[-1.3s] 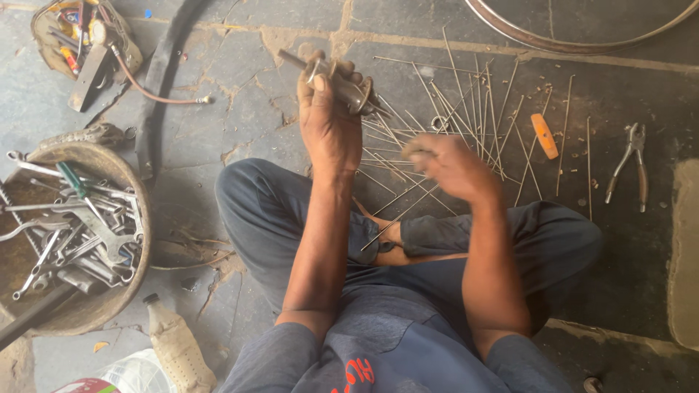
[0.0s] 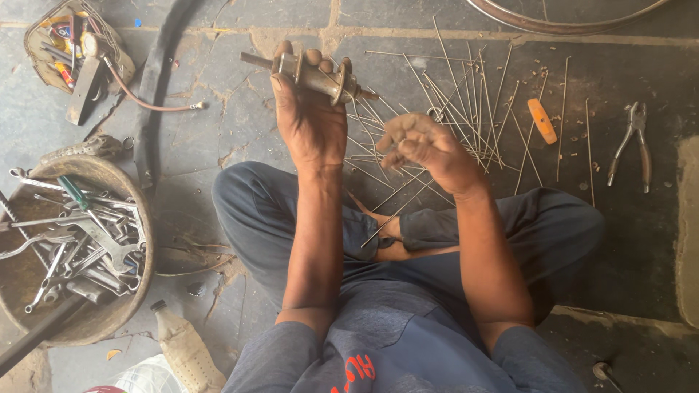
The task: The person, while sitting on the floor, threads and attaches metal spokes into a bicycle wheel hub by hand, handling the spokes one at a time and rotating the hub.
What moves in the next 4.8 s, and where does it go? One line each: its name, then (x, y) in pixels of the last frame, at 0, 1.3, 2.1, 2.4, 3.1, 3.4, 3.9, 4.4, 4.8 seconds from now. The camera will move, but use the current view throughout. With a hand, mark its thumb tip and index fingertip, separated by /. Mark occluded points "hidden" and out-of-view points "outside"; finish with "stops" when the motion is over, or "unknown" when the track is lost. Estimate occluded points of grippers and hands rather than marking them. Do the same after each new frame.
metal bicycle wheel hub: (317, 80) (391, 106) (388, 113) (391, 112) (388, 114) (358, 111) (386, 117) (391, 122) (346, 111)
left hand: (271, 82)/(284, 45) (337, 92)/(384, 77) (347, 98)/(376, 86) (354, 99)/(380, 86) (352, 97)/(375, 89) (318, 100)/(339, 93) (352, 107)/(370, 97) (367, 122)/(378, 105) (305, 109)/(332, 100)
right hand: (405, 144)/(393, 139) (454, 130)/(452, 121) (403, 134)/(413, 113) (409, 131)/(416, 119) (422, 128)/(424, 127) (453, 124)/(448, 124) (408, 131)/(411, 119) (417, 132)/(419, 120) (441, 119)/(444, 118)

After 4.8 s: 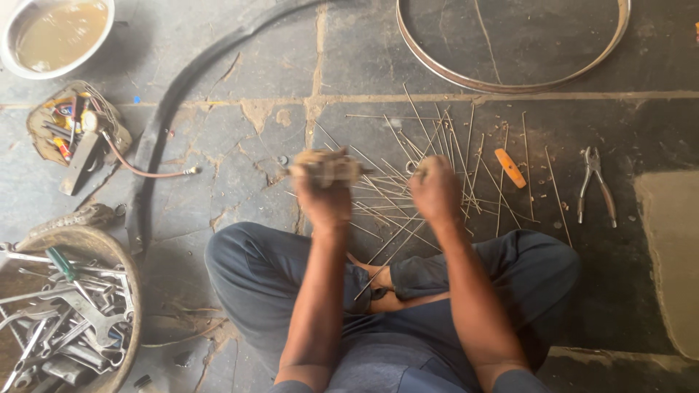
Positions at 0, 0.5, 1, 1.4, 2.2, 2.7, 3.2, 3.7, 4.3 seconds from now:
metal bicycle wheel hub: (333, 170) (339, 177) (360, 175) (363, 178) (353, 184) (362, 181) (373, 178) (386, 180) (350, 186)
left hand: (297, 170)/(320, 161) (287, 165)/(319, 163) (329, 170)/(352, 163) (324, 159)/(351, 160) (310, 164)/(335, 165) (315, 163)/(341, 157) (311, 171)/(356, 142) (335, 175)/(367, 143) (305, 169)/(339, 165)
right hand: (421, 171)/(423, 170) (403, 183)/(401, 159) (383, 194)/(382, 179) (399, 179)/(398, 174) (373, 213)/(384, 188) (406, 177)/(401, 209) (403, 185)/(406, 175) (422, 184)/(418, 178) (443, 168)/(440, 169)

